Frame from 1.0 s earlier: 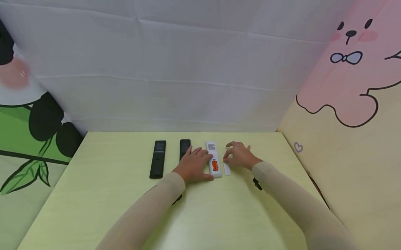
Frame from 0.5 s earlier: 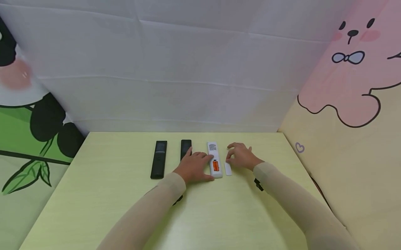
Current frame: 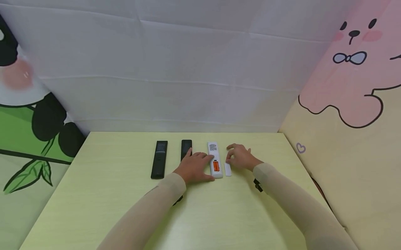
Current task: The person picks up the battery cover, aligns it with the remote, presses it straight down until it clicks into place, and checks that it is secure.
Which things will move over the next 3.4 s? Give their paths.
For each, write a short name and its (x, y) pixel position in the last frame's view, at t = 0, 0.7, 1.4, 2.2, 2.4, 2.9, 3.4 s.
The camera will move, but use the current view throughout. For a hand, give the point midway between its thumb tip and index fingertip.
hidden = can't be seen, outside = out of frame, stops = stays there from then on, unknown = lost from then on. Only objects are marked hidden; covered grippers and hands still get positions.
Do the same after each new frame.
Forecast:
white battery cover: (228, 169) (226, 165) (221, 163) (216, 166) (216, 166) (216, 167) hidden
right hand: (221, 162) (219, 158) (215, 156) (211, 159) stops

